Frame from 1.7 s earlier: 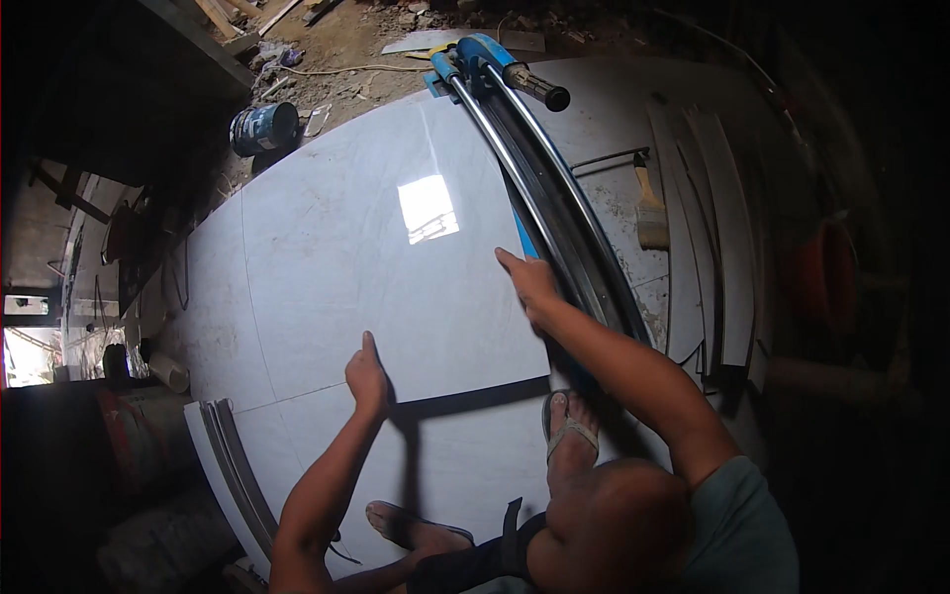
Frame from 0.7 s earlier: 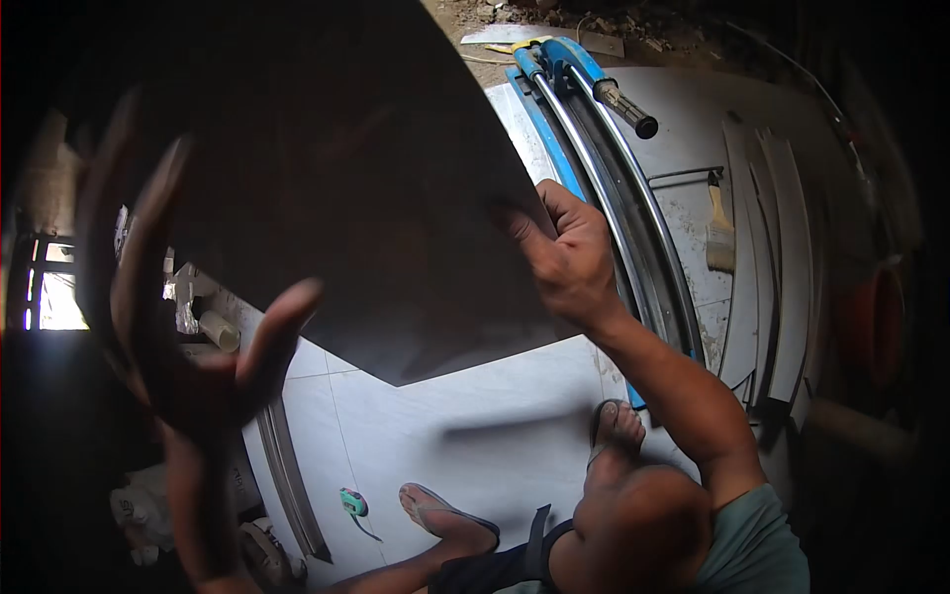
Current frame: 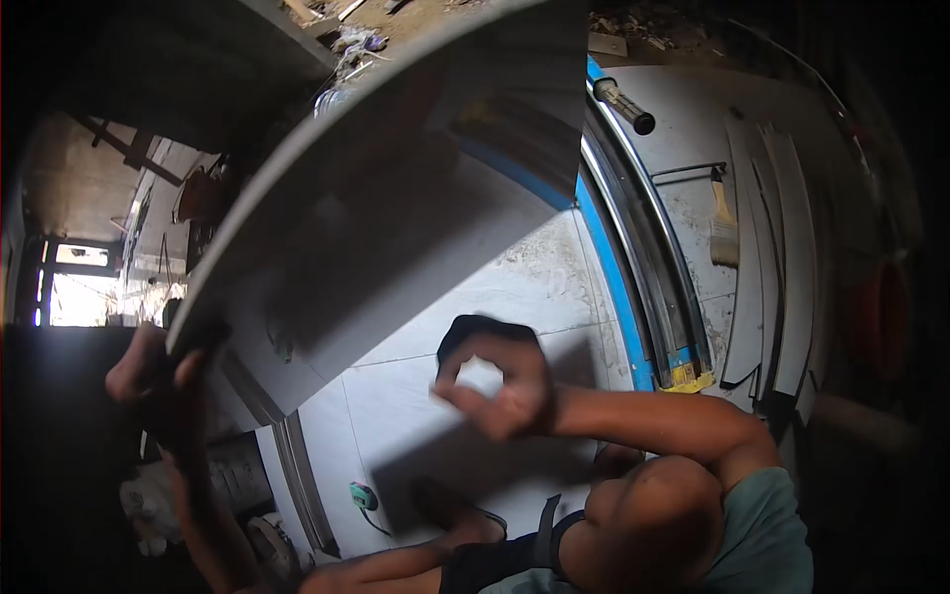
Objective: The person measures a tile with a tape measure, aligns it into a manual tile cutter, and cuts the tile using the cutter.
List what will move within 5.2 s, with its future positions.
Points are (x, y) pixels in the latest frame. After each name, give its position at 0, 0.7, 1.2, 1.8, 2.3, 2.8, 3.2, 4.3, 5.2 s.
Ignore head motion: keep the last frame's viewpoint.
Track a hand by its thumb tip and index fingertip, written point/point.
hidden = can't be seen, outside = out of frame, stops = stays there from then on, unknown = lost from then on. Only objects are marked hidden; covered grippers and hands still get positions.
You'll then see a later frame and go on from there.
large glossy light grey tile: (378, 208) (379, 234) (389, 285) (455, 327) (499, 283) (515, 245) (520, 247) (570, 253) (594, 252)
left hand: (209, 326)/(170, 358) (212, 334)/(205, 386) (257, 319)/(263, 363) (370, 294)/(362, 332) (423, 260)/(414, 288) (445, 230)/(444, 255) (442, 224)/(445, 250) (486, 223)/(486, 246) (537, 241)/(526, 257)
right hand: (428, 377)/(439, 358) (428, 326)/(437, 327) (469, 319)/(480, 324) (525, 302)/(524, 293) (565, 264)/(565, 255) (586, 227)/(597, 218) (523, 387)/(528, 380) (603, 367)/(591, 393) (655, 184)/(679, 177)

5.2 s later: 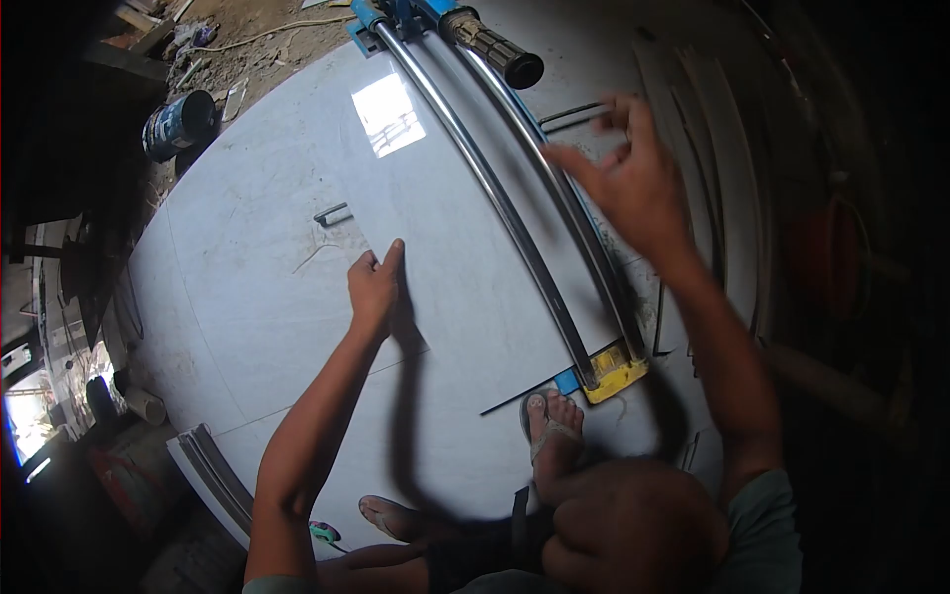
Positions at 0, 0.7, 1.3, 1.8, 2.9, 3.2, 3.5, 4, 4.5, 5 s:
large glossy light grey tile: (475, 238) (490, 226) (484, 221) (486, 216) (476, 216) (474, 216) (481, 230) (481, 228) (477, 225) (484, 228)
blue tile cutter sliding handle: (448, 15) (496, 53) (548, 103) (545, 104) (536, 97) (521, 77) hidden hidden hidden hidden
left hand: (399, 241)/(391, 264) (407, 214)/(408, 220) (394, 206)/(405, 219) (394, 208)/(404, 220) (395, 207)/(399, 213) (395, 207)/(401, 211) (396, 206)/(401, 211) (391, 212)/(399, 221) (382, 216)/(391, 221) (398, 230)/(408, 234)
right hand: (549, 158)/(585, 140) outside/(483, 13) (619, 231)/(607, 155) (611, 245)/(599, 160) (601, 229)/(586, 145) (577, 189)/(559, 120) (508, 110)/(501, 97) (506, 88)/(506, 93) (530, 13)/(538, 56) (576, 178)/(585, 204)

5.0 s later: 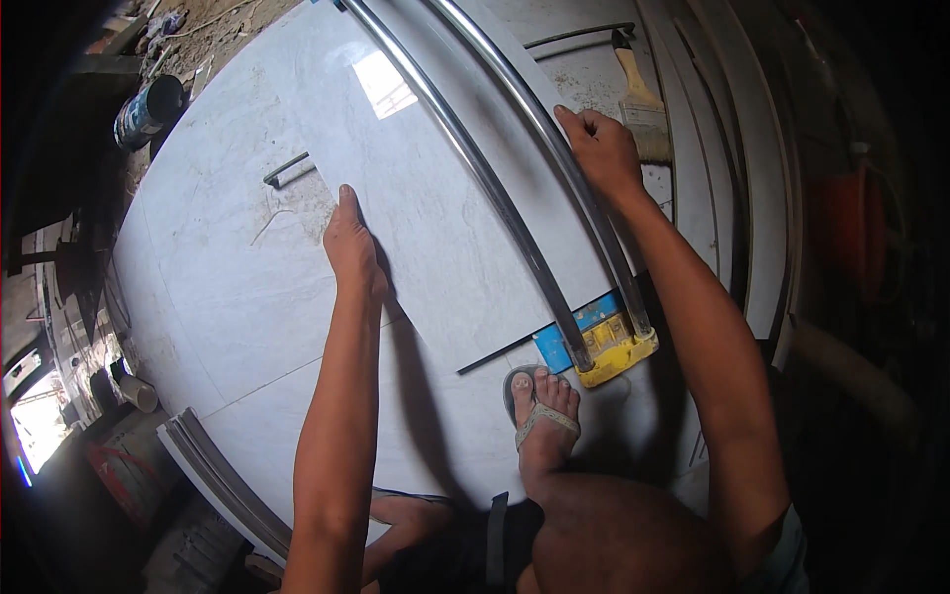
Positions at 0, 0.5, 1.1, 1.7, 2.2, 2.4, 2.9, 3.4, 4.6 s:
left hand: (346, 186)/(364, 190) (347, 182)/(368, 189) (343, 185)/(366, 189) (347, 184)/(369, 187) (357, 219)/(379, 221) (403, 260)/(418, 260) (405, 260)/(413, 265) (405, 259)/(411, 261) (403, 269)/(430, 295)
right hand: (559, 111)/(576, 143) (558, 108)/(579, 144) (556, 108)/(580, 146) (558, 105)/(582, 141) (572, 136)/(591, 156) (577, 152)/(599, 172) (577, 150)/(593, 171) (575, 148)/(596, 169) (611, 261)/(642, 251)

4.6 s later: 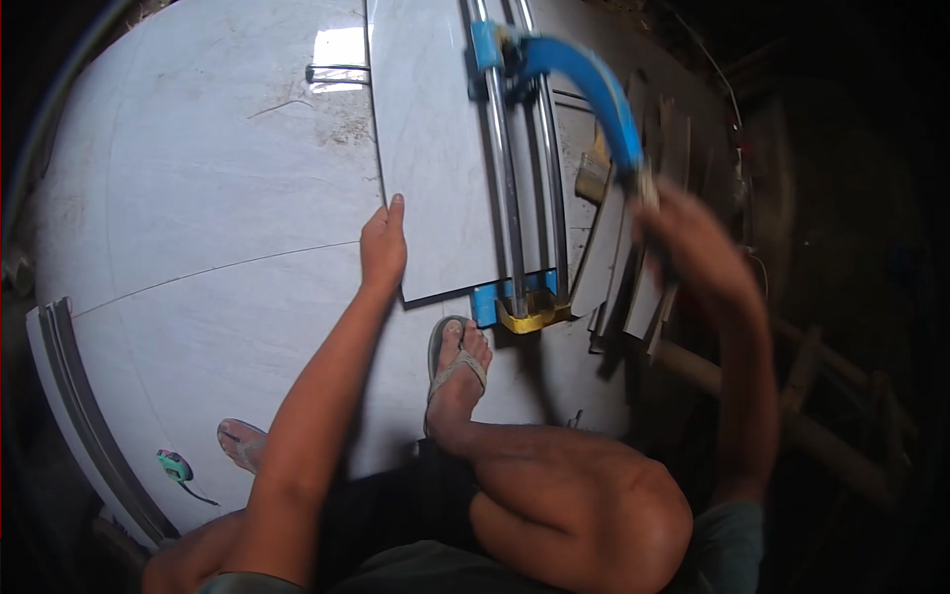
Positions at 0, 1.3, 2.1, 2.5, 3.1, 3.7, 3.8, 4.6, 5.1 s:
large glossy light grey tile: (463, 134) (471, 163) (468, 163) (472, 169) (470, 171) stops
blue tile cutter sliding handle: (612, 107) (574, 341) (575, 340) (575, 343) stops
left hand: (397, 197)/(403, 229) (396, 192)/(388, 199) (416, 208)/(377, 232) (416, 205)/(398, 237) (416, 205)/(396, 235) (414, 204)/(387, 233) stops
right hand: (636, 201)/(633, 211) (575, 459)/(585, 434) (576, 458)/(593, 431) (576, 457)/(594, 436) (574, 457)/(591, 434) (575, 452)/(591, 434) (576, 451)/(592, 434) (573, 454)/(589, 435) (570, 455)/(584, 436)

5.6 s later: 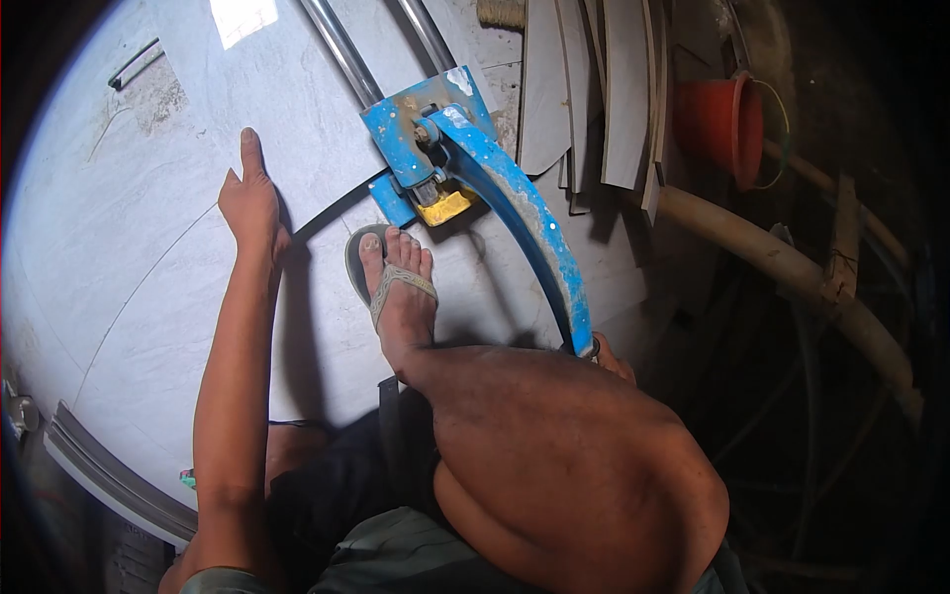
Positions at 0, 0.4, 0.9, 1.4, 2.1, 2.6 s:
large glossy light grey tile: (315, 71) (313, 70) (282, 28) (261, 24) (266, 16) (267, 9)
blue tile cutter sliding handle: (540, 223) (540, 217) (522, 176) hidden hidden hidden
right hand: (551, 367)/(569, 337) (555, 372)/(573, 345) (544, 338)/(559, 329) outside unknown

